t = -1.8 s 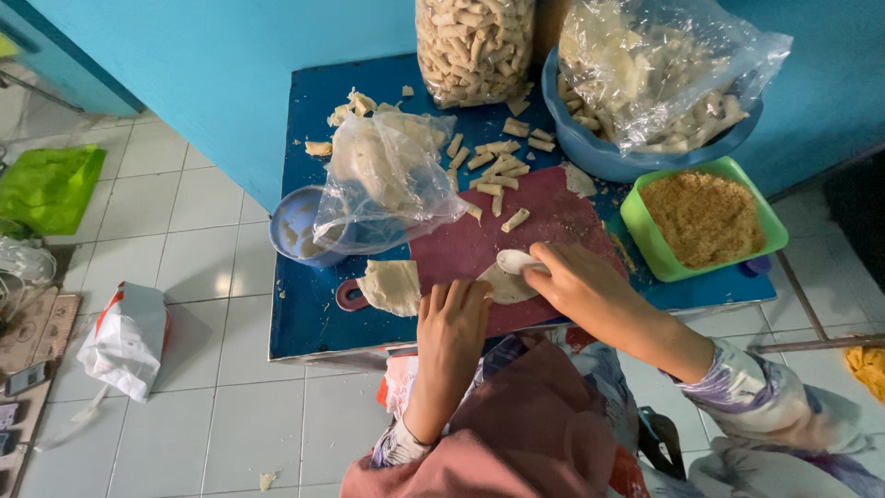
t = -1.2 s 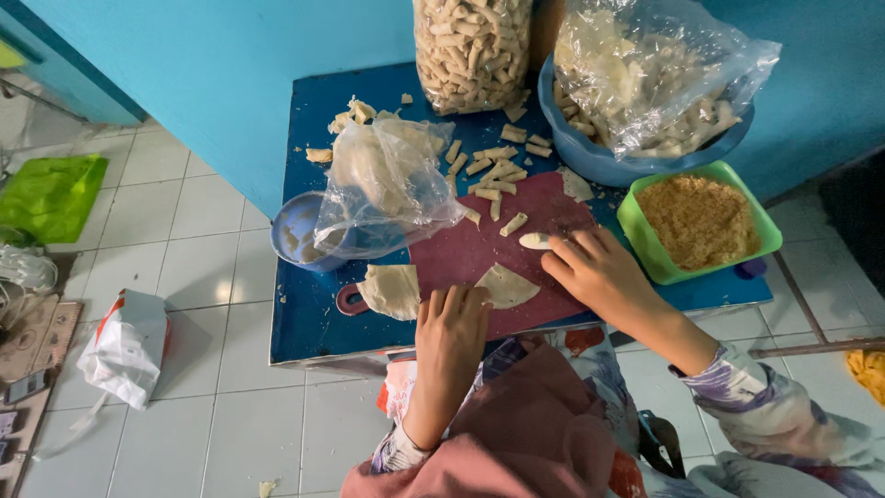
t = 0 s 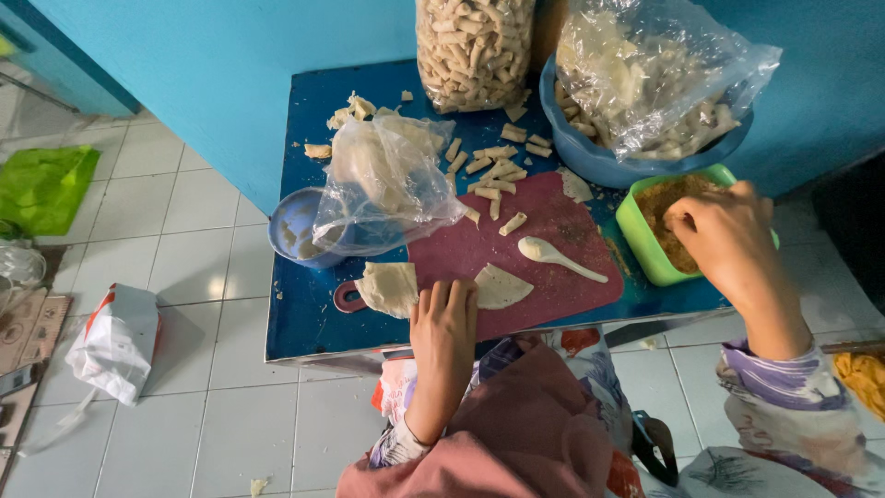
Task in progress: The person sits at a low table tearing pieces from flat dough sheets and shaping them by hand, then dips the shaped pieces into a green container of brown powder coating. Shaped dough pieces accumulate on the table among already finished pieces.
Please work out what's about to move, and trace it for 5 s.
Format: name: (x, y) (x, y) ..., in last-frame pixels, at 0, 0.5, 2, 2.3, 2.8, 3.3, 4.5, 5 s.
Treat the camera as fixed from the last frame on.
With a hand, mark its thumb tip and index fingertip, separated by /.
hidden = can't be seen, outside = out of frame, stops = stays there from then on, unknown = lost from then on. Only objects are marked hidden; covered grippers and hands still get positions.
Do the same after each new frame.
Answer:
left hand: (472, 292)/(468, 291) (472, 292)/(469, 291) (486, 303)/(458, 267) (482, 296)/(458, 268) (472, 298)/(457, 272) (483, 301)/(479, 295) (481, 306)/(478, 298) (482, 290)/(481, 285)
right hand: (674, 220)/(673, 217) (683, 208)/(682, 213) (498, 304)/(491, 288) (497, 294)/(495, 281) (508, 288)/(512, 279) (512, 294)/(516, 279) (501, 319)/(499, 301) (501, 292)/(502, 281)

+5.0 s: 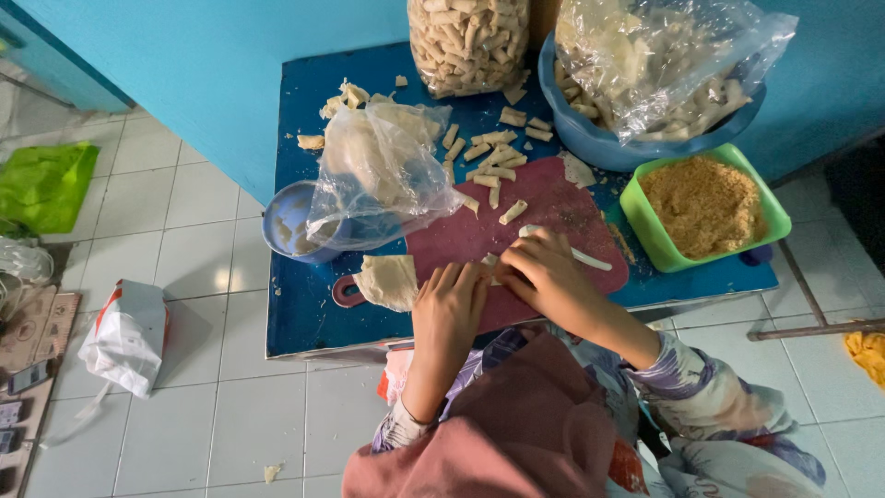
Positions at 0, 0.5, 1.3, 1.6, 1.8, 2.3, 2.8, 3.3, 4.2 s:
white plastic spoon: (570, 252) (570, 252) (570, 252) (570, 252) (570, 252) (551, 243) (528, 263) (555, 216) (554, 240)
thin pale dough wrapper: (492, 268) (492, 265) (482, 265) (504, 211) (521, 172) stops
thin pale dough wrapper: (389, 281) (389, 281) (389, 281) (396, 280) (396, 279) (515, 275) (512, 286) (511, 284) (496, 283)
left hand: (485, 280)/(483, 274) (488, 281)/(483, 277) (457, 298)/(459, 244) (381, 287)/(376, 263) (384, 282)/(379, 272) (501, 277)/(495, 256) (484, 289)/(489, 277) (478, 294)/(484, 273) (469, 285)/(466, 275)
right hand: (503, 280)/(505, 270) (505, 287)/(501, 270) (507, 285)/(494, 251) (502, 206)/(500, 158) (500, 235)/(492, 203) (559, 255)/(557, 232) (547, 281)/(527, 268) (571, 244)/(557, 228) (679, 235)/(684, 216)

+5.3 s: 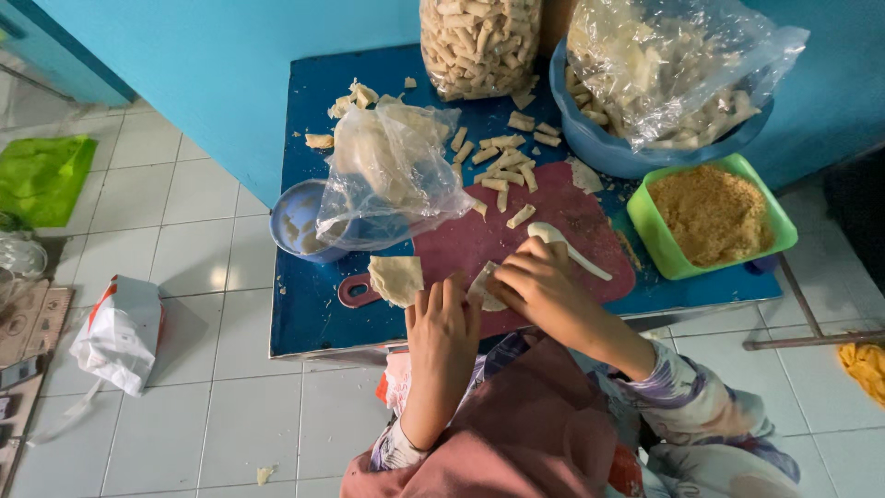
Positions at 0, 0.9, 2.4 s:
left hand: (474, 295)/(462, 276) (477, 297)/(465, 272) (485, 298)/(480, 296)
right hand: (492, 293)/(492, 281) (523, 287)/(532, 272) (510, 314)/(502, 290)

